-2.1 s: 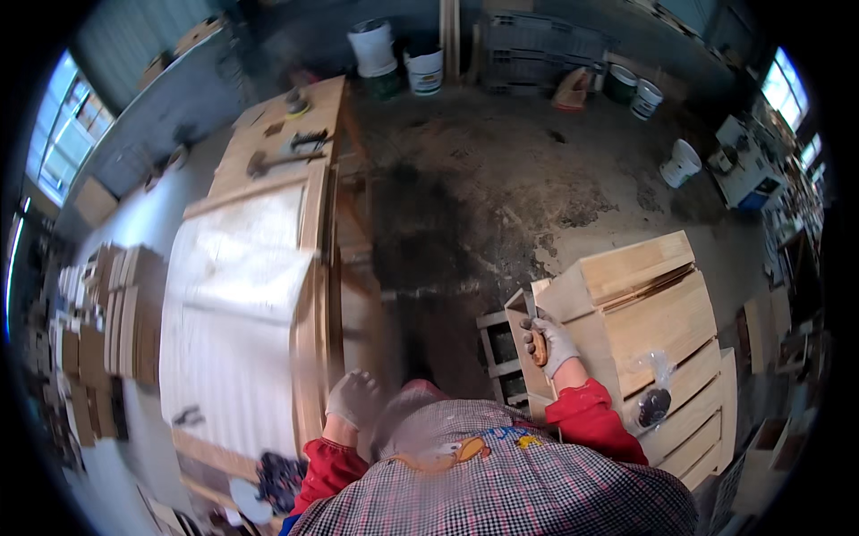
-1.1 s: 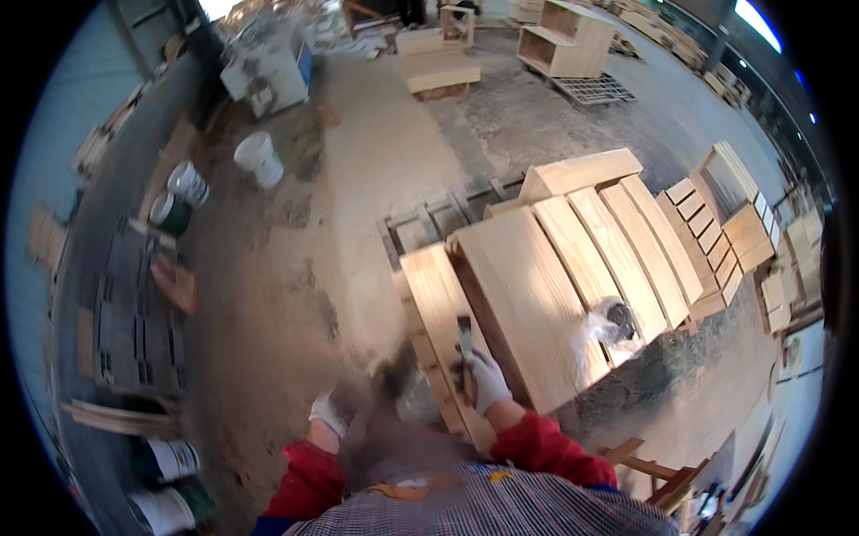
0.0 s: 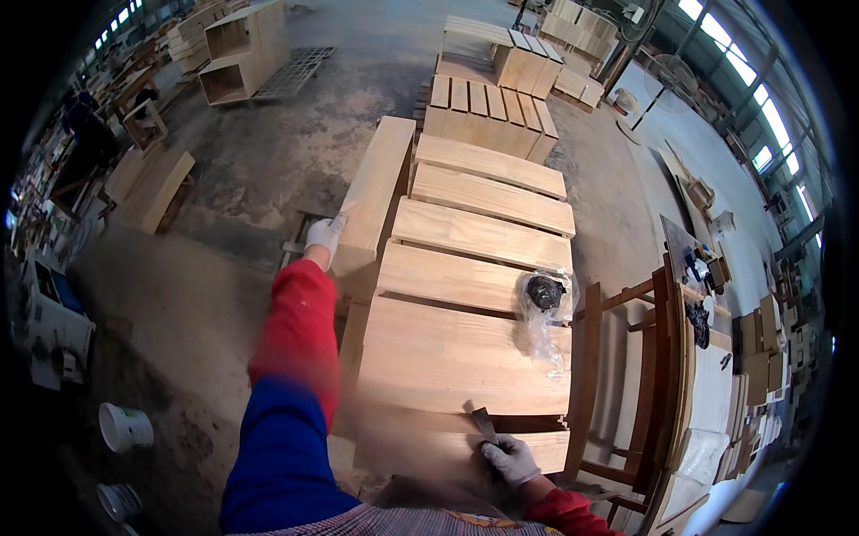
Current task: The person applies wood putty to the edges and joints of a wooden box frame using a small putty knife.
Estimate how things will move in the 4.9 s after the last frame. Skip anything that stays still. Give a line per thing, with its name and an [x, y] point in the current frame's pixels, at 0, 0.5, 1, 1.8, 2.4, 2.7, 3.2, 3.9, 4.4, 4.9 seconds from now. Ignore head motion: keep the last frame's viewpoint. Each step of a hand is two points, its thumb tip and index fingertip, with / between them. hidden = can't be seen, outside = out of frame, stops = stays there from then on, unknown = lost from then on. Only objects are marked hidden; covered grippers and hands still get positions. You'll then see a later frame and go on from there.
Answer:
small putty knife with wooden handle: [489, 434] [470, 425] [556, 431] [553, 452] [571, 471] [597, 505] [548, 530] [537, 530] [541, 525] [540, 519]
light wooden box frame: [373, 198] [249, 257] [377, 510] [613, 506] [582, 450] [610, 496] [605, 491] [600, 490] stops
left hand: [345, 213]/[343, 223] [133, 268]/[148, 257] unknown
right hand: [485, 448]/[481, 446] [466, 441]/[462, 438] [547, 454]/[538, 447] [542, 468]/[535, 460] [580, 466]/[582, 437] [595, 512]/[601, 490] outside/[556, 529] outside/[544, 529] outside/[546, 528] [540, 532]/[543, 520]

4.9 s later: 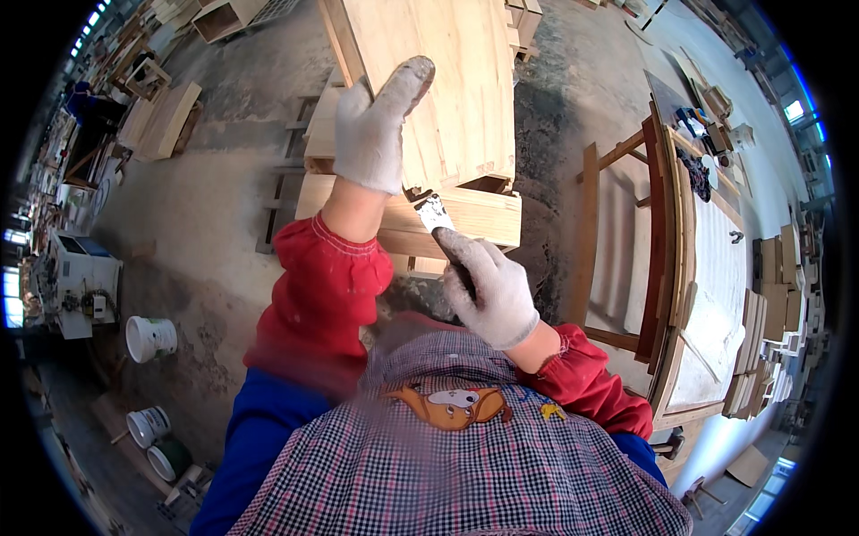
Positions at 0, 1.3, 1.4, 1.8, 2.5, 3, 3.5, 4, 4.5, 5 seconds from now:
small putty knife with wooden handle: [444, 237] [521, 211] [497, 225] [459, 223] [463, 224] [461, 216] [421, 214] [510, 202] [475, 206] [474, 205]
light wooden box frame: [429, 83] [429, 81] [431, 81] [425, 75] [418, 72] [414, 72] [410, 68] [408, 69] [401, 61] [396, 55]
left hand: [411, 66]/[420, 61] [408, 71]/[411, 61] [409, 71]/[411, 61] [402, 67]/[407, 61] [391, 62]/[400, 57] [389, 58]/[400, 52] [378, 57]/[393, 53] [376, 58]/[391, 57] [377, 59]/[387, 55] [372, 57]/[382, 55]
right hand: [455, 272]/[446, 235] [540, 241]/[517, 197] [521, 257]/[504, 207] [472, 260]/[462, 214] [471, 258]/[464, 220] [466, 247]/[459, 212] [461, 255]/[437, 212] [534, 239]/[517, 192] [478, 244]/[477, 192] [477, 240]/[475, 198]

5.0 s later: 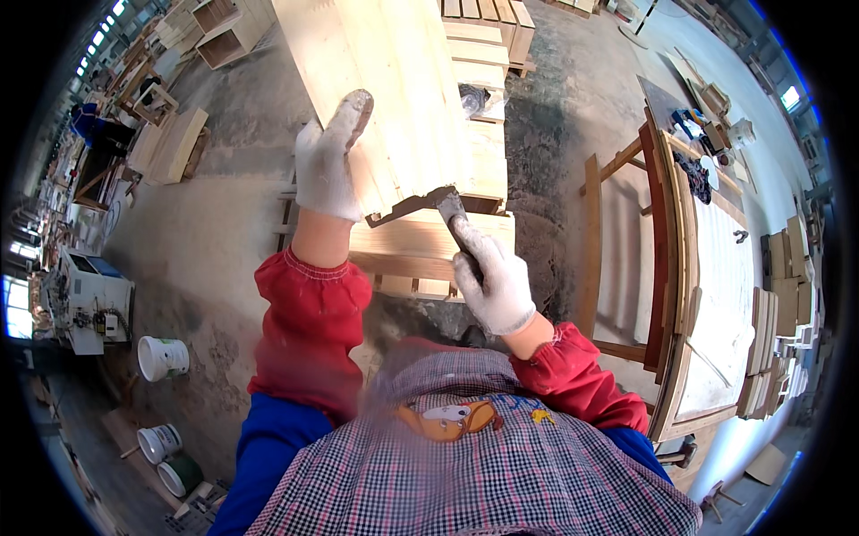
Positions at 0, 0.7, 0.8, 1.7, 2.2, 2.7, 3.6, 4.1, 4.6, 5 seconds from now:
small putty knife with wooden handle: [460, 228] [457, 233] [445, 243] [419, 226] [488, 208] [486, 215] [445, 213] [495, 208] [517, 211] [539, 199]
left hand: [352, 96]/[364, 91] [355, 100]/[371, 94] [353, 103]/[369, 96] [347, 94]/[358, 89] [348, 91]/[352, 84] [347, 92]/[348, 86] [358, 97]/[369, 93] [361, 101]/[368, 95] [369, 116]/[374, 105] [395, 151]/[403, 138]
right hand: [465, 261]/[460, 222] [463, 264]/[455, 227] [459, 273]/[446, 236] [471, 260]/[440, 225] [505, 245]/[498, 205] [497, 244]/[492, 207] [495, 245]/[464, 210] [527, 245]/[508, 207] [544, 237]/[523, 203] [555, 227]/[539, 191]

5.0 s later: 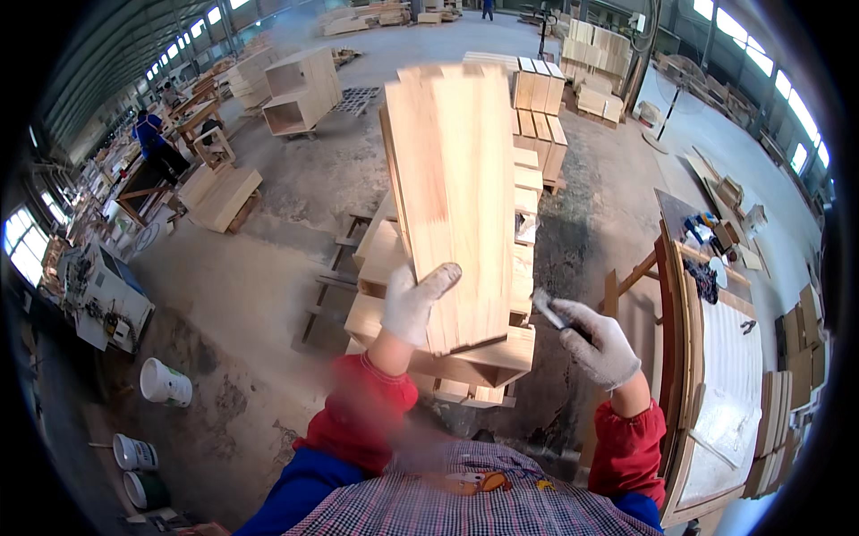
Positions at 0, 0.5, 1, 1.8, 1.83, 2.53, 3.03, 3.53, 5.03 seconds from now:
small putty knife with wooden handle: [556, 314] [490, 259] [484, 267] [467, 278] [467, 279] [510, 220] [492, 239] [500, 273] [513, 233]
light wooden box frame: [450, 208] [467, 224] [461, 224] [460, 225] [460, 225] [457, 226] [455, 225] [458, 228] [451, 228]
left hand: [452, 268]/[458, 258] [471, 324]/[478, 309] [461, 324]/[469, 302] [458, 320]/[465, 300] [458, 320]/[464, 299] [461, 324]/[467, 309] [460, 320]/[465, 311] [462, 324]/[467, 310] [445, 324]/[454, 312]
right hand: [566, 335]/[556, 307] [499, 319]/[502, 265] [485, 320]/[492, 272] [475, 328]/[472, 283] [475, 330]/[473, 286] [512, 276]/[515, 227] [544, 287]/[512, 247] [513, 323]/[512, 266] [523, 281]/[521, 236]

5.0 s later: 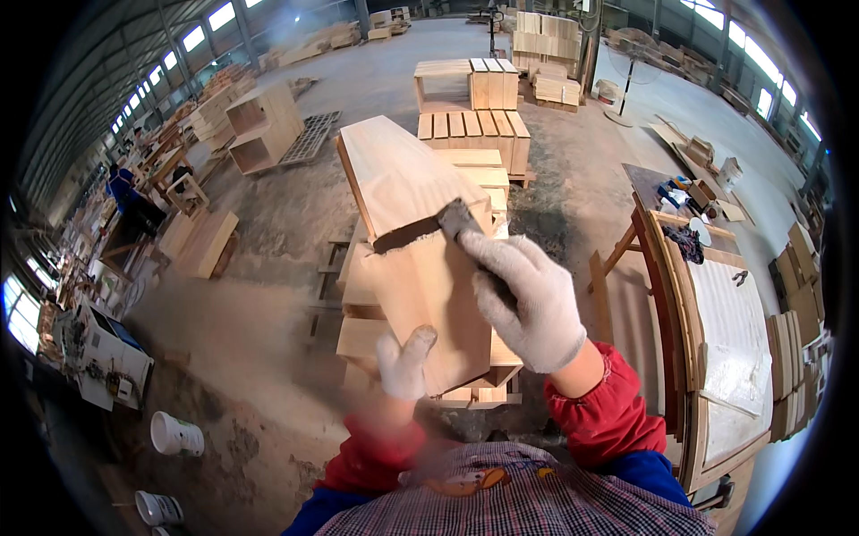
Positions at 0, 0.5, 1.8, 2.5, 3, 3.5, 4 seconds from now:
small putty knife with wooden handle: [468, 236] [440, 261] [539, 238] [474, 261] [499, 256] [503, 256] [483, 252]
left hand: [427, 334]/[434, 322] [427, 335]/[437, 321] [424, 345]/[428, 329] [427, 349]/[430, 331] stops
right hand: [488, 280]/[476, 237] [493, 312]/[457, 271] [561, 282]/[544, 238] [509, 308]/[489, 269] [509, 298]/[503, 260] [515, 300]/[508, 265] [518, 290]/[499, 256]

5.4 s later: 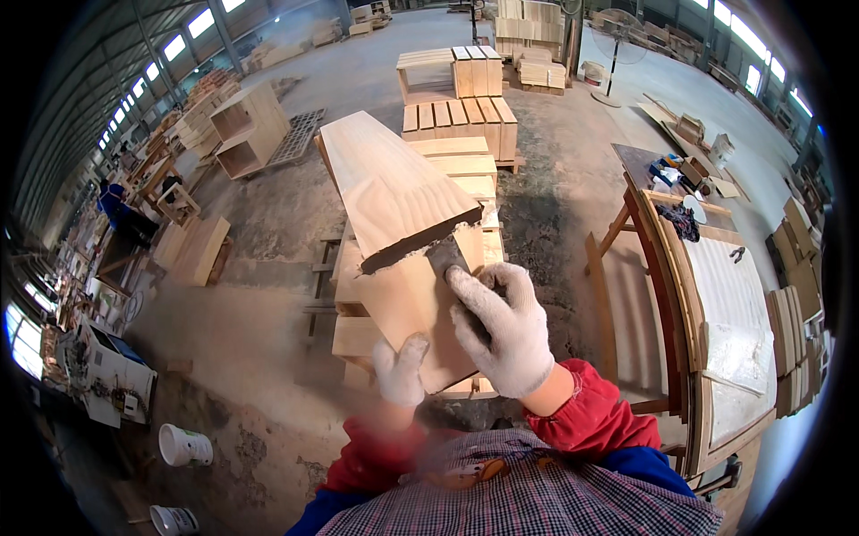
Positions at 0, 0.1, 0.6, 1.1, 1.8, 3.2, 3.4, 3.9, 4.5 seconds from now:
small putty knife with wooden handle: [454, 271] [450, 278] [518, 229] [384, 282] [411, 273] [580, 232] [592, 315] [566, 342] [568, 352]
light wooden box frame: [407, 241] [406, 242] [411, 240] [405, 245] [401, 248] [337, 261] [319, 278] [313, 289] [319, 260]
left hand: [414, 338]/[423, 322] [414, 339]/[422, 323] [413, 339]/[418, 326] [405, 345]/[412, 329] [401, 348]/[407, 334] [332, 355]/[329, 341] [275, 376]/[278, 352] [284, 410]/[269, 390] [284, 238]/[293, 219]
right hand: [463, 314]/[456, 273] [464, 328]/[455, 283] [557, 261]/[528, 226] [446, 335]/[416, 288] [468, 310]/[440, 279] [601, 268]/[588, 223] [583, 294]/[580, 271] [554, 318]/[550, 307] [572, 343]/[561, 333]

